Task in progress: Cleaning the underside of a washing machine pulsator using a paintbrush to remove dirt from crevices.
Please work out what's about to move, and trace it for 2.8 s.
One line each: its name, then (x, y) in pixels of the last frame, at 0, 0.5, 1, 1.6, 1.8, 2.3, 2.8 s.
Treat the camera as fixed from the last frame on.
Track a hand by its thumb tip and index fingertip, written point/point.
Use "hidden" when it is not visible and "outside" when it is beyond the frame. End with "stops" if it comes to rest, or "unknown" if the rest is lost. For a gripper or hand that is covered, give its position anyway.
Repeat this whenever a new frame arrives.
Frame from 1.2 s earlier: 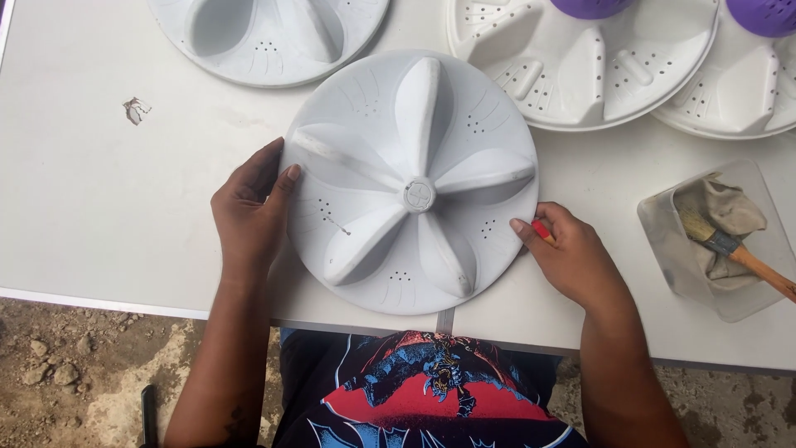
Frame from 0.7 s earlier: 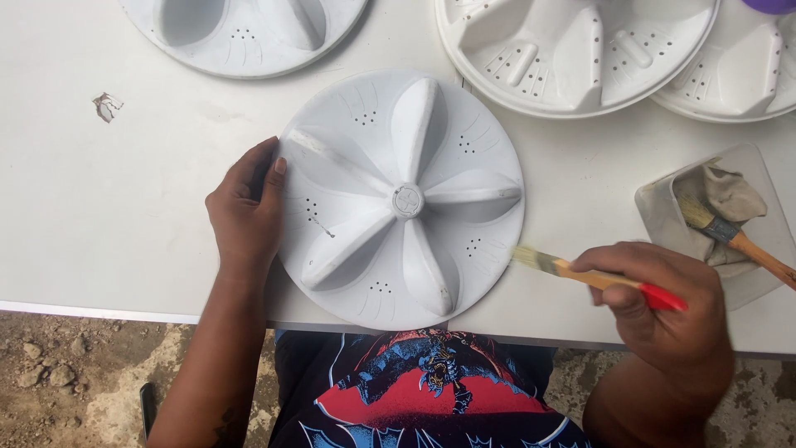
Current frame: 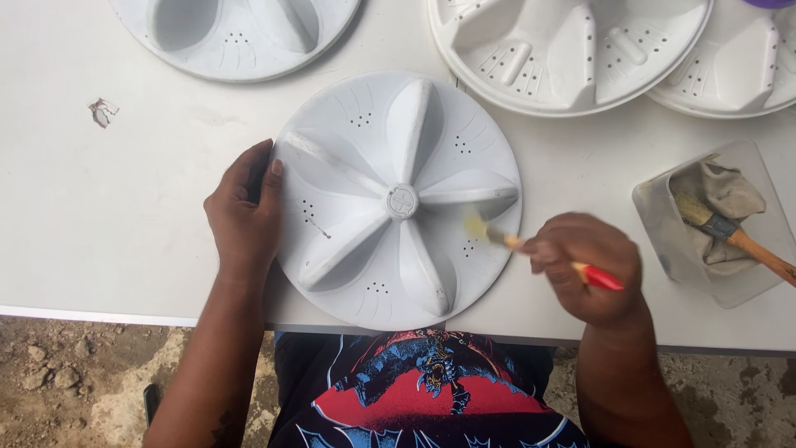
wooden paintbrush with red-tipped handle: (542, 253) (552, 236) (506, 219) (465, 234) (458, 278) (517, 244) (548, 234)
left hand: (270, 162)/(264, 144) (269, 163)/(265, 146) (356, 245)/(349, 210) (364, 240)/(361, 215) (365, 241)/(364, 215) (416, 204)/(417, 154) (427, 207)/(425, 159)
right hand: (527, 252)/(510, 259) (552, 247)/(542, 227) (504, 240)/(514, 213) (475, 247)/(467, 233) (466, 272)/(463, 261) (526, 253)/(534, 239) (533, 262)/(544, 247)

